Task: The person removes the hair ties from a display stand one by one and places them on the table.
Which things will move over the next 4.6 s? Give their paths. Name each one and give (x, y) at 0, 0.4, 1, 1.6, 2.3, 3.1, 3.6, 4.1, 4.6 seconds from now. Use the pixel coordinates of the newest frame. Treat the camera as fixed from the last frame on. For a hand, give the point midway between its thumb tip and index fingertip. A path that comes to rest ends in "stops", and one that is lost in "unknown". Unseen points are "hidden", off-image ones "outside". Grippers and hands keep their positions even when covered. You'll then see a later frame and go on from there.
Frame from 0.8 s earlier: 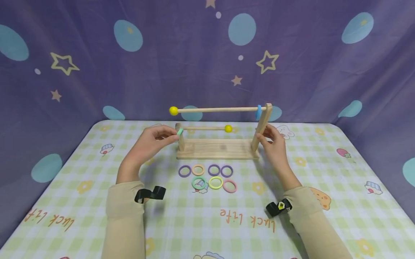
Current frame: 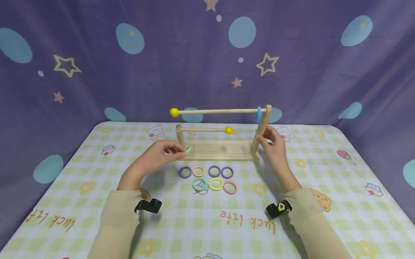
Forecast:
mint green hair tie: (188, 150) (187, 165) (186, 176) (186, 182) stops
left hand: (179, 154) (177, 168) (177, 180) (177, 185) (180, 178) (190, 159) (195, 154) (199, 150) (213, 143)

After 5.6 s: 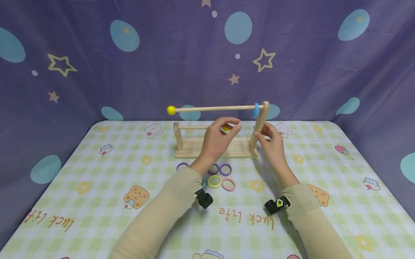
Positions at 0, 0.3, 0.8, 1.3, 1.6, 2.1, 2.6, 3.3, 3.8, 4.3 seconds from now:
blue hair tie: (256, 111) (256, 111) (256, 111) (256, 111) (256, 110) (255, 109) (251, 108) (240, 109) (230, 108) (218, 107)
left hand: (233, 124) (238, 122) (244, 119) (248, 116) (249, 116) (248, 115) (244, 114) (232, 115) (223, 115) (210, 113)

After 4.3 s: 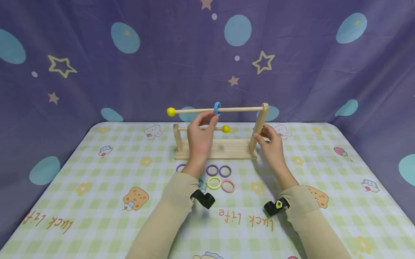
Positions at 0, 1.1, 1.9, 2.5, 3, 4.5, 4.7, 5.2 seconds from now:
blue hair tie: (217, 109) (199, 113) (181, 113) (176, 113) (172, 112) (168, 131) (170, 137) (173, 153)
left hand: (210, 114) (191, 118) (174, 119) (170, 119) (164, 117) (160, 135) (161, 140) (165, 154)

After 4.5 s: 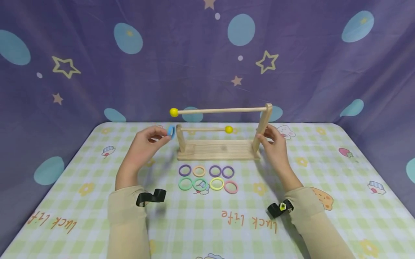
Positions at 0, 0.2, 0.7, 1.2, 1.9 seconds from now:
blue hair tie: (171, 132) (173, 138) (176, 153) (174, 161) hidden
left hand: (163, 135) (164, 140) (167, 154) (166, 162) unknown

